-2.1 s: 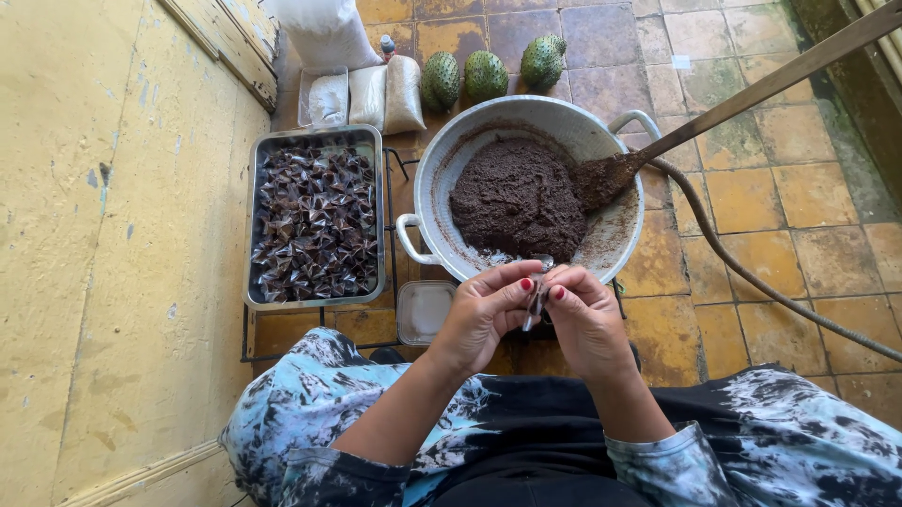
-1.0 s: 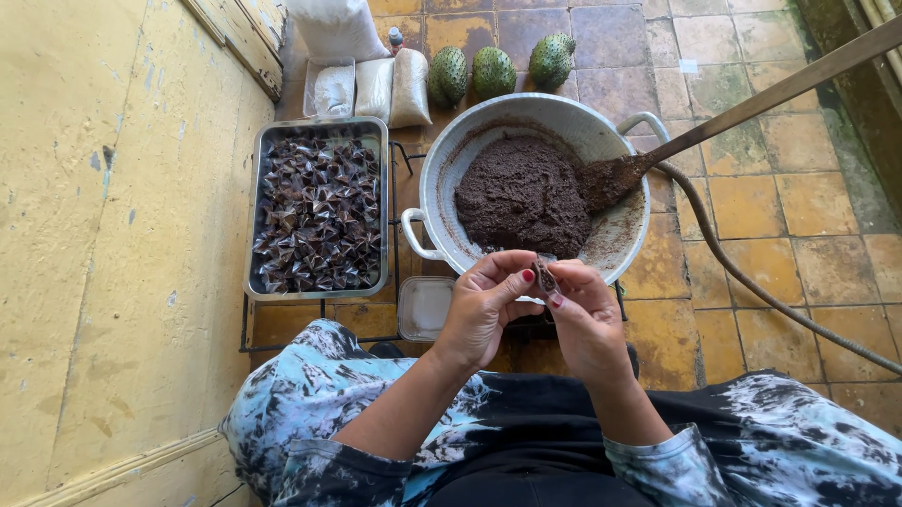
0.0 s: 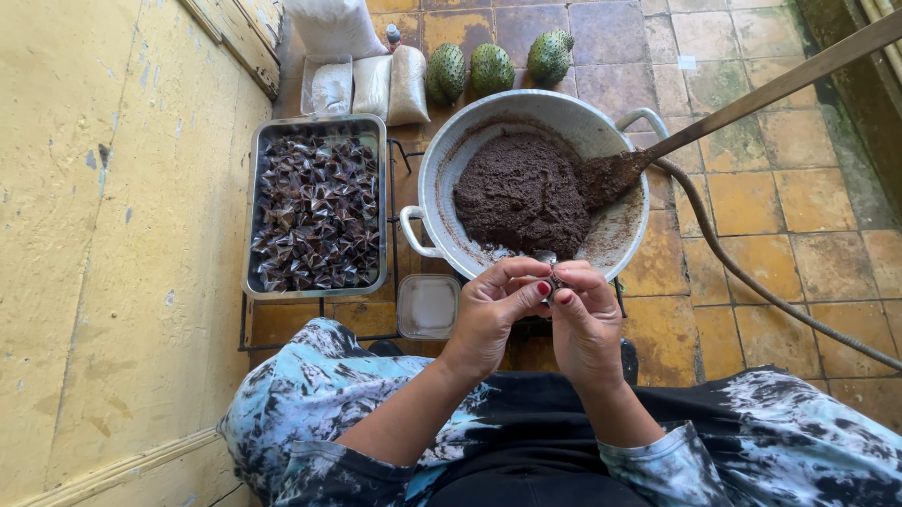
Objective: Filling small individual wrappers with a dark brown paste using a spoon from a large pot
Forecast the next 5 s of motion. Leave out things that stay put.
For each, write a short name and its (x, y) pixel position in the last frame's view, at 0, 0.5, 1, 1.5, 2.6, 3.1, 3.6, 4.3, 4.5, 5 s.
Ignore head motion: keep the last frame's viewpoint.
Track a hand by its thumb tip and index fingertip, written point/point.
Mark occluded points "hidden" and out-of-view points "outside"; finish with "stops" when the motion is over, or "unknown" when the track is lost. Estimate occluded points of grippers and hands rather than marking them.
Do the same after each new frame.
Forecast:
small clear wrapper filled with brown paste: (551, 286) (557, 288) (552, 287) (556, 287) (550, 290) (535, 271) (541, 274) (535, 271) (534, 272) (540, 287)
left hand: (547, 282)/(548, 267) (550, 288)/(552, 276) (535, 277)/(542, 268) (549, 291)/(550, 274) (538, 278)/(541, 271) (518, 274)/(525, 269) (526, 277)/(529, 259) (519, 274)/(517, 263) (521, 275)/(518, 262) (532, 277)/(534, 265)
right hand: (565, 289)/(563, 272) (575, 287)/(568, 274) (575, 282)/(564, 277) (569, 287)/(564, 282) (573, 282)/(557, 274) (540, 279)/(542, 263) (543, 278)/(553, 274) (545, 275)/(547, 279) (550, 272)/(548, 277) (548, 283)/(548, 270)

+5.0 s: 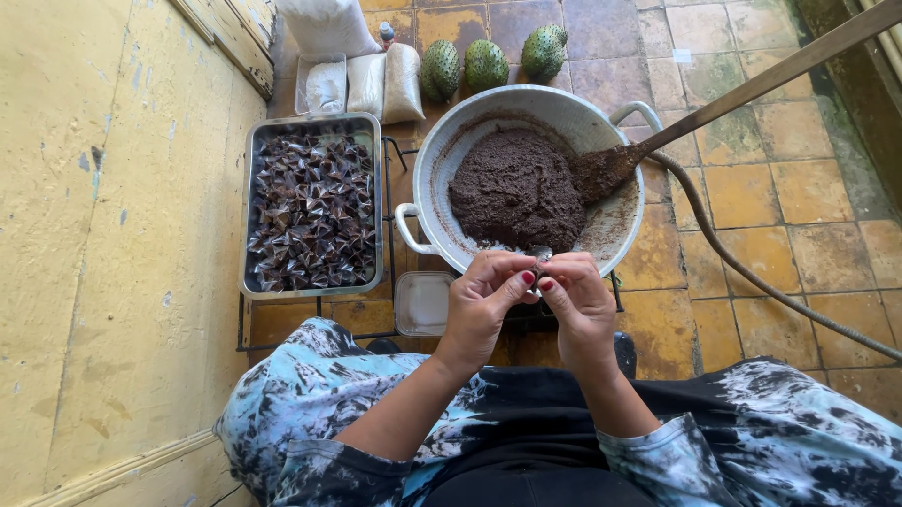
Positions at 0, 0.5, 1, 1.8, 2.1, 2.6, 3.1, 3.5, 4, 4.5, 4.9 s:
small clear wrapper filled with brown paste: (536, 280) (540, 286) (541, 290) (365, 234) hidden hidden hidden hidden hidden hidden hidden
small clear plastic wrapper: hidden hidden hidden hidden hidden hidden hidden hidden (365, 240) (372, 218) (375, 219)
small metal spoon: (543, 253) (543, 253) (543, 253) (543, 253) (543, 253) (543, 253) (543, 253) (543, 253) (550, 269) (541, 252) (496, 241)
left hand: (527, 271)/(529, 259) (534, 277)/(536, 266) (536, 279)/(537, 267) (350, 233)/(352, 225) (340, 220)/(333, 215) (407, 302)/(392, 291) (392, 302)/(390, 293) (404, 289)/(403, 291) (352, 255)/(357, 237) (366, 218)/(370, 196) (363, 214)/(373, 203)
right hand: (544, 277)/(543, 264) (550, 279)/(548, 273) (546, 278)/(547, 273) (521, 275)/(510, 265) (536, 273)/(530, 263) (538, 258)/(538, 251) (541, 263)/(540, 255) (542, 261)/(541, 255) (564, 320)/(568, 287) (544, 267)/(544, 260) (505, 266)/(501, 253)

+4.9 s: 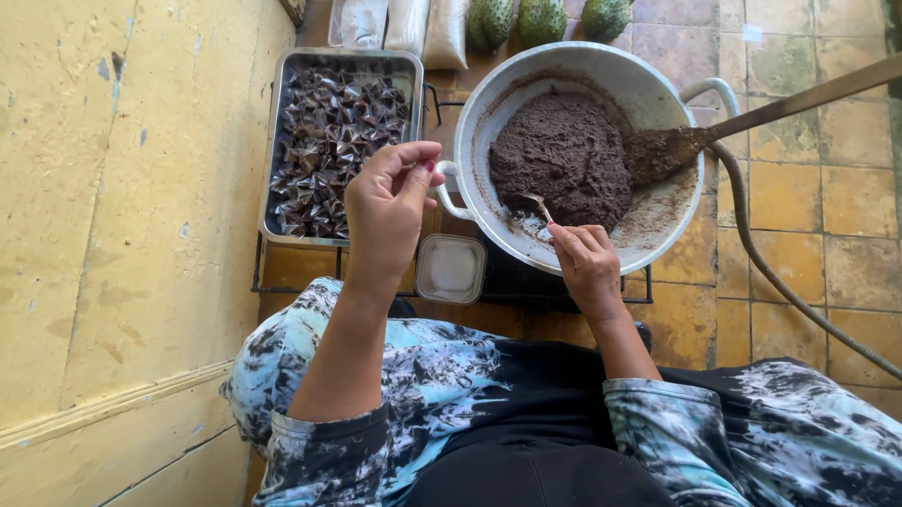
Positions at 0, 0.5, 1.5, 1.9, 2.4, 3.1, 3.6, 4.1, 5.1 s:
small clear plastic wrapper: (438, 170) (441, 165) hidden hidden hidden (489, 178) (525, 190) (499, 173) (505, 180)
small metal spoon: (544, 211) (539, 222) (552, 223) (550, 224) (558, 222) (603, 192) (572, 190) (552, 187) (566, 192)
left hand: (426, 163)/(438, 152) (432, 158)/(446, 147) (446, 159)/(460, 148) (446, 160)/(462, 152) (434, 163)/(458, 152) (479, 200)/(485, 164) (511, 200)/(506, 161) (495, 190)/(485, 155) (497, 195)/(487, 157)
right hand: (553, 239)/(551, 225) (548, 243)/(545, 233) (577, 233)/(571, 232) (564, 243)/(563, 233) (577, 239)/(571, 235) (653, 224)/(639, 212) (632, 244)/(623, 223) (590, 246)/(594, 223) (597, 239)/(599, 218)

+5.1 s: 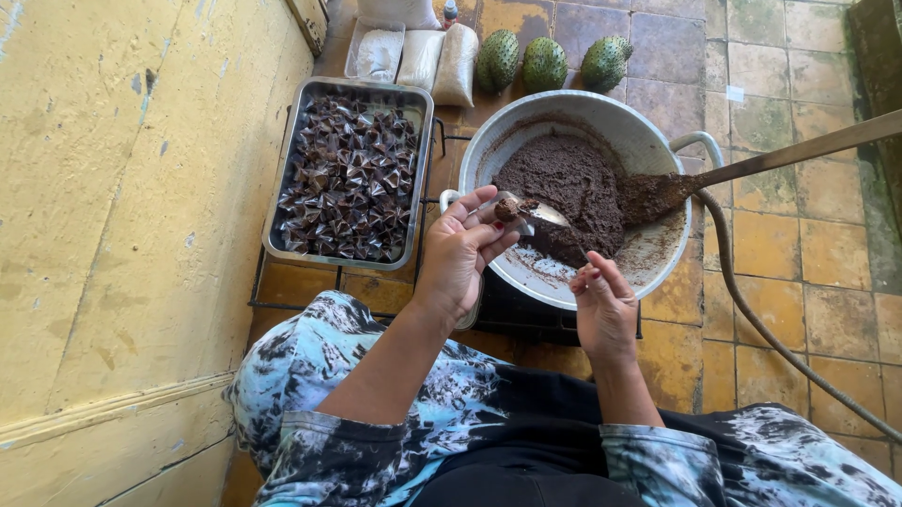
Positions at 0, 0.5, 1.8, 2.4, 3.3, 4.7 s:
small clear plastic wrapper: (509, 213) (503, 208) (544, 271) (553, 294) (548, 283) (568, 285)
small metal spoon: (564, 228) (572, 236) hidden hidden (588, 264) (588, 264)
left hand: (501, 226)/(493, 191) (496, 225)/(486, 187) (532, 267)/(537, 233) (544, 273)/(549, 251) (528, 267)/(539, 235) (574, 289)/(574, 265)
right hand: (592, 274)/(594, 255) (608, 275)/(607, 256) (596, 269)/(581, 257) (576, 279)/(573, 259) (566, 288)/(561, 266) (587, 288)/(595, 272)

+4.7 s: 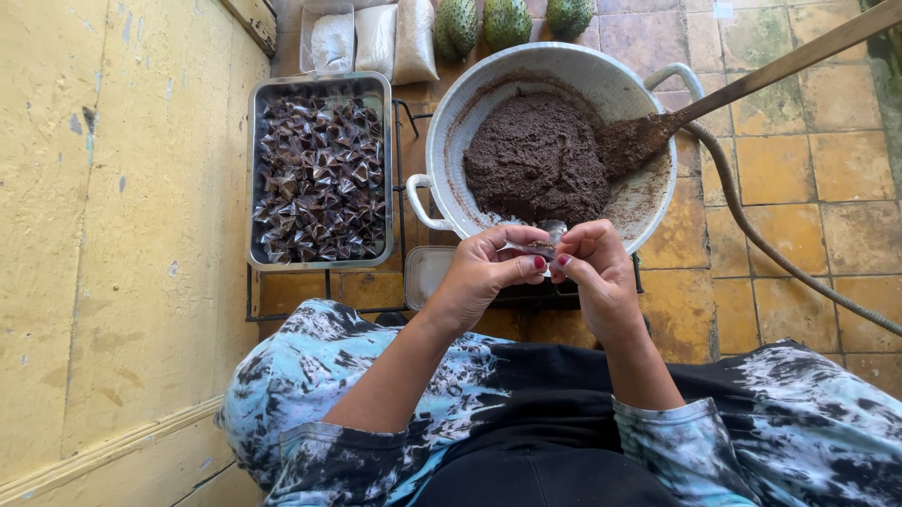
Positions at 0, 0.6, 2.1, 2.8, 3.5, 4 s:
small clear plastic wrapper: (541, 256) (539, 249) (556, 271) (546, 251) (545, 272) (548, 274)
left hand: (545, 260)/(544, 234) (538, 251)/(538, 228) (559, 273)/(563, 248) (537, 246)/(540, 232) (537, 251)/(542, 249) (542, 252)/(541, 252)
right hand: (562, 256)/(567, 238) (554, 257)/(561, 252) (575, 261)/(546, 218) (541, 260)/(554, 240) (564, 253)/(559, 259) (566, 251)/(557, 258)

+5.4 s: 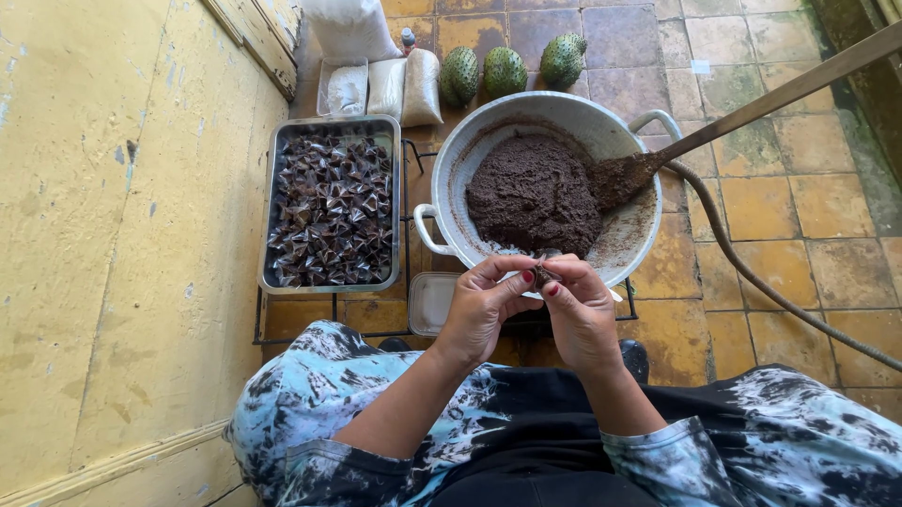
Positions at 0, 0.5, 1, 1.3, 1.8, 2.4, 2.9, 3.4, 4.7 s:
left hand: (530, 272)/(532, 264) (537, 279)/(539, 264) (540, 284)/(541, 272) (533, 277)/(537, 265) (534, 278)/(536, 268) (540, 284)/(541, 269) (543, 287)/(541, 273) stops
right hand: (549, 284)/(548, 265) (557, 281)/(554, 265) (557, 281)/(553, 268) (568, 272)/(542, 259) (560, 278)/(554, 273) (559, 283)/(558, 277) (558, 285)/(553, 279) (559, 286)/(551, 281) (552, 289)/(544, 287)

